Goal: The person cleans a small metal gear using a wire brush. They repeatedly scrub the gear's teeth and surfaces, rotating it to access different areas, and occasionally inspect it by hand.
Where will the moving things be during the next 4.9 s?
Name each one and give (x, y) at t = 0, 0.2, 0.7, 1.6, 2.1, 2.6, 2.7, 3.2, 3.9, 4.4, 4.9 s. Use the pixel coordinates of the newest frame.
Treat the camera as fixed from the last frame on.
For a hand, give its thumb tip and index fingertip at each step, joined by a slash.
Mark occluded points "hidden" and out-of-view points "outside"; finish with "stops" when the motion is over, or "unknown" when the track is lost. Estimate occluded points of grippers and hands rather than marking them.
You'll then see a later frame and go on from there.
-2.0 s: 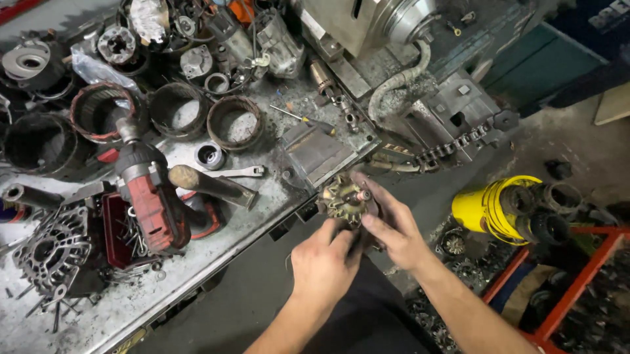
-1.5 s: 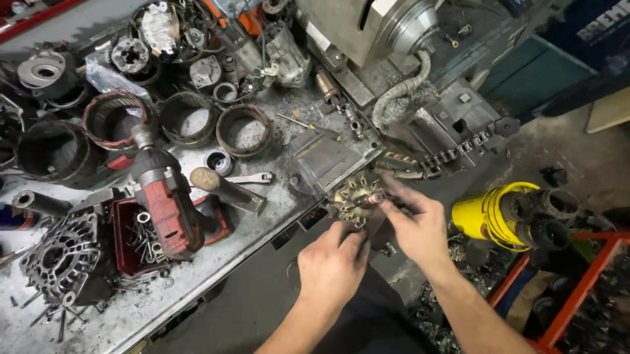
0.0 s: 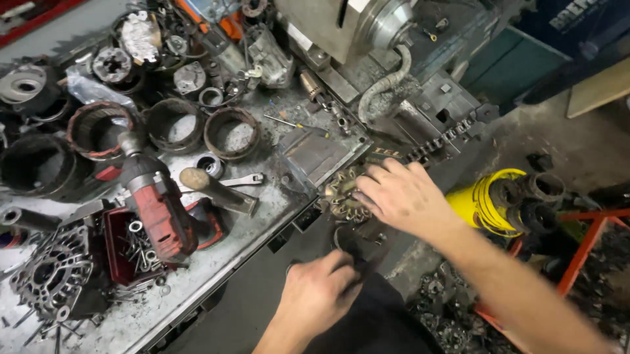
strip of abrasive cloth: (371, 261) (343, 280) (295, 323) (361, 186) (357, 184) (355, 177) (354, 180) (359, 201) (361, 204) (364, 217) (362, 235)
left hand: (356, 283)/(352, 279) (326, 306)/(321, 302) (304, 325)/(299, 320) (333, 199)/(331, 192) (329, 194)/(329, 186) (343, 210)/(345, 197) (342, 212)/(342, 199) (344, 229)/(346, 215) (343, 233)/(348, 219) (346, 238)/(348, 226) (346, 260)/(349, 249)
right hand: (360, 191)/(364, 183) (359, 185)/(365, 183) (375, 187)/(410, 213) (367, 187)/(376, 178) (372, 188)/(378, 177) (368, 169)/(368, 162) (358, 176)/(360, 159) (360, 220)/(361, 183) (367, 209)/(369, 178) (363, 218)/(365, 181) (360, 238)/(356, 216)

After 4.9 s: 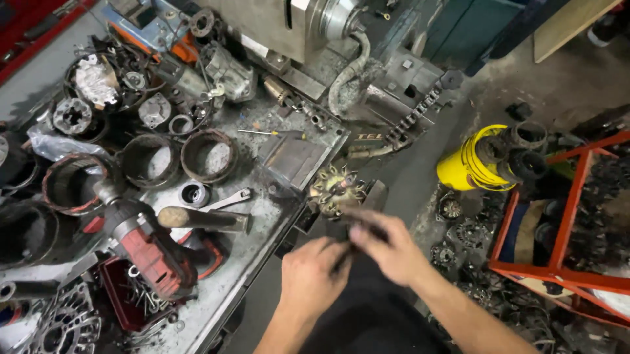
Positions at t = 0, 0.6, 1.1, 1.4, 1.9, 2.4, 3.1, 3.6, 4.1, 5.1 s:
strip of abrasive cloth: (356, 231) (392, 254) (421, 199) (430, 176) (437, 177) (412, 169) (359, 129) hidden hidden hidden
left hand: (346, 259)/(346, 248) (343, 206)/(344, 175) (337, 183)/(319, 200) (341, 186)/(326, 187) (341, 188)/(325, 189) (340, 190)/(318, 203) (336, 233)/(299, 186) (344, 225)/(319, 149) (348, 216)/(316, 145) (342, 210)/(322, 176)
right hand: (354, 235)/(346, 213) (395, 264)/(398, 263) (432, 206)/(432, 207) (442, 181)/(441, 182) (449, 182)/(446, 184) (418, 170)/(419, 168) (372, 108)/(348, 112) (469, 150)/(388, 154) (383, 180)/(390, 191) (355, 265)/(357, 258)

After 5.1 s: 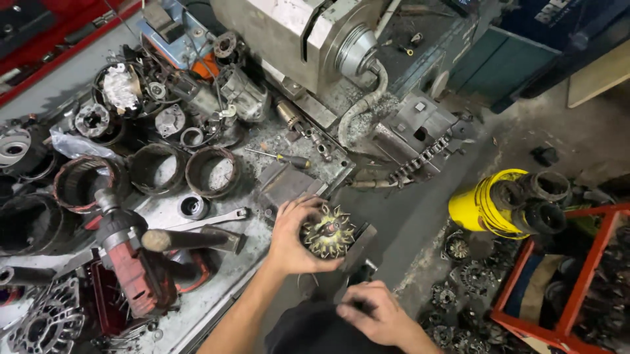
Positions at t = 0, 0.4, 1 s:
right hand: (344, 313)/(346, 305) (346, 323)/(347, 315) (343, 252)/(356, 234)

